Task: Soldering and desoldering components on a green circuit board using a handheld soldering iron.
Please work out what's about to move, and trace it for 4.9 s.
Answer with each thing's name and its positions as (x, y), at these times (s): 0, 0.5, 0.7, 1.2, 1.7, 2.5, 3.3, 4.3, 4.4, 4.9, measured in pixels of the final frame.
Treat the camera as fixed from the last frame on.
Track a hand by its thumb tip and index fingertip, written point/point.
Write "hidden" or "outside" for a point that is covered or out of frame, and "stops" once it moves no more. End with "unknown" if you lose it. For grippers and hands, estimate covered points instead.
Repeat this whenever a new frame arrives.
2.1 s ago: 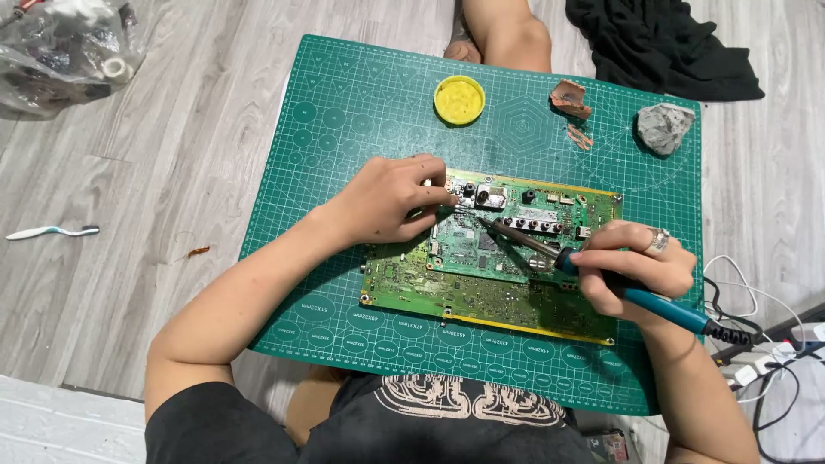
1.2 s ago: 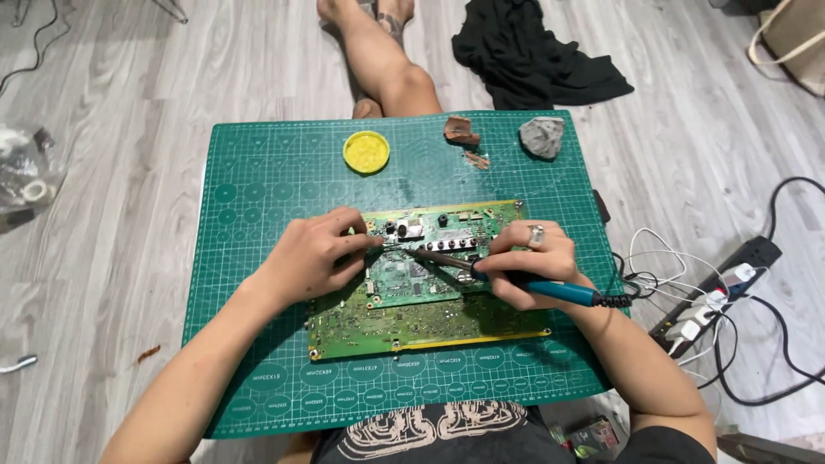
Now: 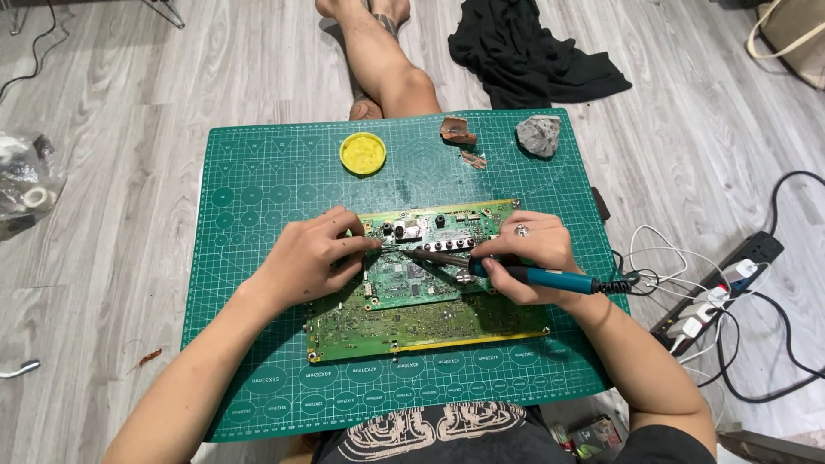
right hand: (481, 256)/(472, 259) (486, 253)/(476, 258) (486, 252)/(477, 259) (495, 263)/(487, 257) (494, 267)/(486, 261) (493, 269)/(485, 265) (494, 269)/(486, 263) (492, 268)/(486, 262) (490, 268)/(484, 263) (498, 265)/(485, 257)

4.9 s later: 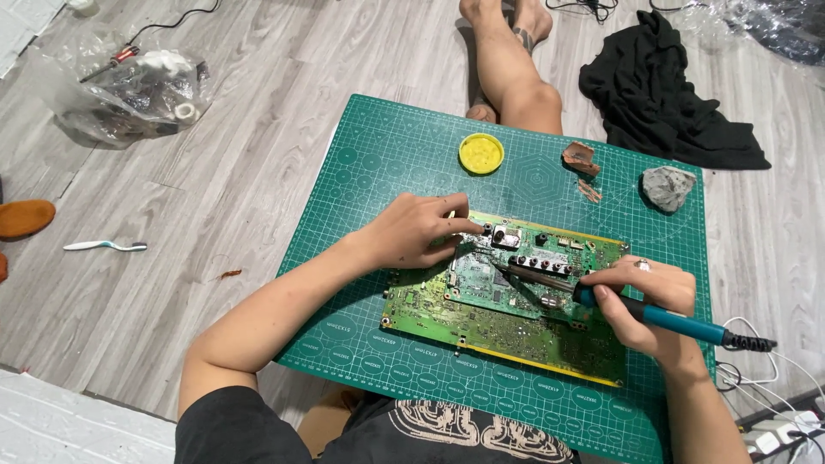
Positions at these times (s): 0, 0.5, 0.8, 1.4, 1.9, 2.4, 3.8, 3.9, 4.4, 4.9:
right hand: (598, 295)/(586, 283) (599, 289)/(589, 273) (602, 282)/(608, 283) (603, 284)/(609, 283) (605, 275)/(609, 287) (600, 271)/(608, 286) stops

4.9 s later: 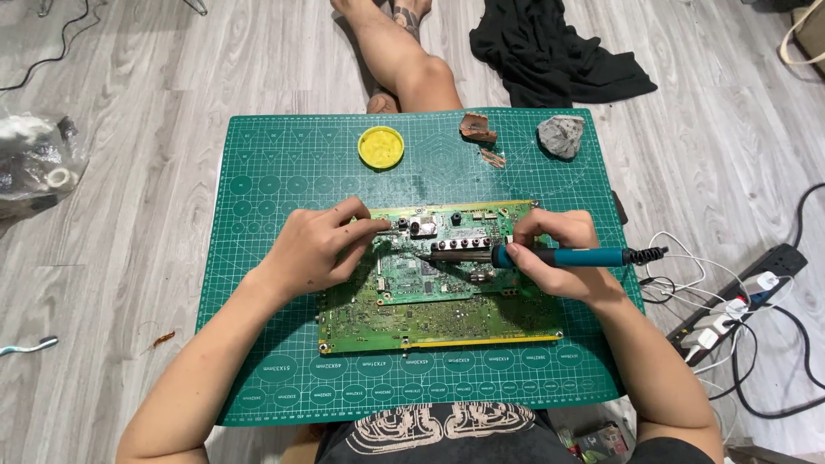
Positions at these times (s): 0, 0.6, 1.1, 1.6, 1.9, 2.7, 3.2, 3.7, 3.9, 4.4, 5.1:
right hand: (507, 239)/(515, 252) (508, 241)/(516, 252) (508, 241)/(517, 254) (511, 242)/(519, 253) (515, 241)/(521, 251) (521, 245)/(527, 244) (524, 244)/(526, 242) (522, 246)/(528, 245) (521, 249)/(525, 246) (515, 238)/(523, 248) (508, 241)/(517, 254)

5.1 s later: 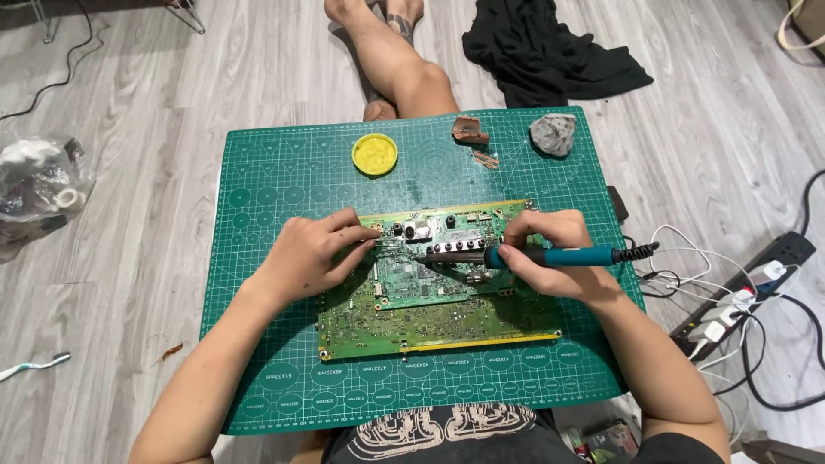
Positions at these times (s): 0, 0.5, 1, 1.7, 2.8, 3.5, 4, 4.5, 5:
teal-handled soldering iron: (525, 258) (526, 257) (526, 257) (536, 257) (541, 252) (534, 245) (545, 241) stops
right hand: (499, 242)/(509, 254) (499, 241)/(508, 253) (500, 241)/(509, 253) (512, 244)/(520, 254) (517, 244)/(523, 245) (505, 250)/(517, 243) (519, 231)/(526, 234) (523, 230)/(525, 244) (523, 223)/(521, 247)

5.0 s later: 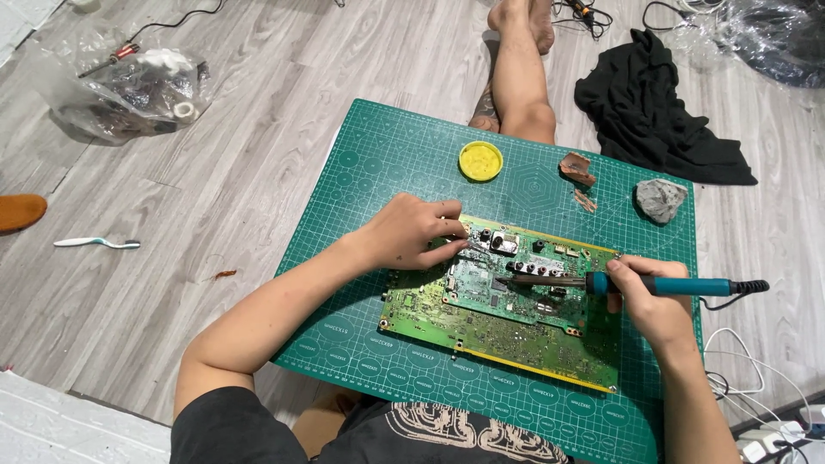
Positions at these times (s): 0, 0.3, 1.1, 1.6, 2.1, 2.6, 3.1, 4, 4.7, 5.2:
teal-handled soldering iron: (630, 284) (630, 284) (627, 287) (626, 290) (626, 288) (625, 285) (630, 287) (611, 306) (596, 307) (601, 310)
left hand: (462, 240)/(456, 237) (462, 239)/(457, 236) (460, 238)/(455, 235) (461, 241)/(456, 237) (463, 240)/(458, 237) (462, 245)/(456, 241) (457, 252)/(464, 244) (443, 242)/(448, 236) (443, 247)/(446, 244) (447, 249)/(451, 248)
right hand: (613, 263)/(602, 286) (611, 264)/(604, 292) (602, 269)/(601, 293) (602, 272)/(602, 294) (602, 270)/(602, 295) (601, 266)/(607, 305) (608, 269)/(610, 288) (584, 293)/(596, 295) (571, 287)/(584, 299) (575, 291)/(589, 304)

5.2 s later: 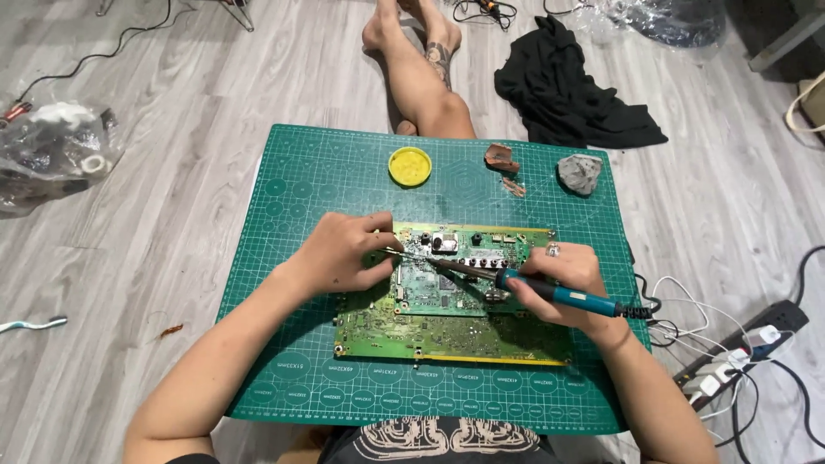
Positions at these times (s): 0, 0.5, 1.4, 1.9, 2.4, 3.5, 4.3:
teal-handled soldering iron: (535, 287) (530, 288) (531, 286) (552, 293) (541, 294) (537, 297) (544, 299)

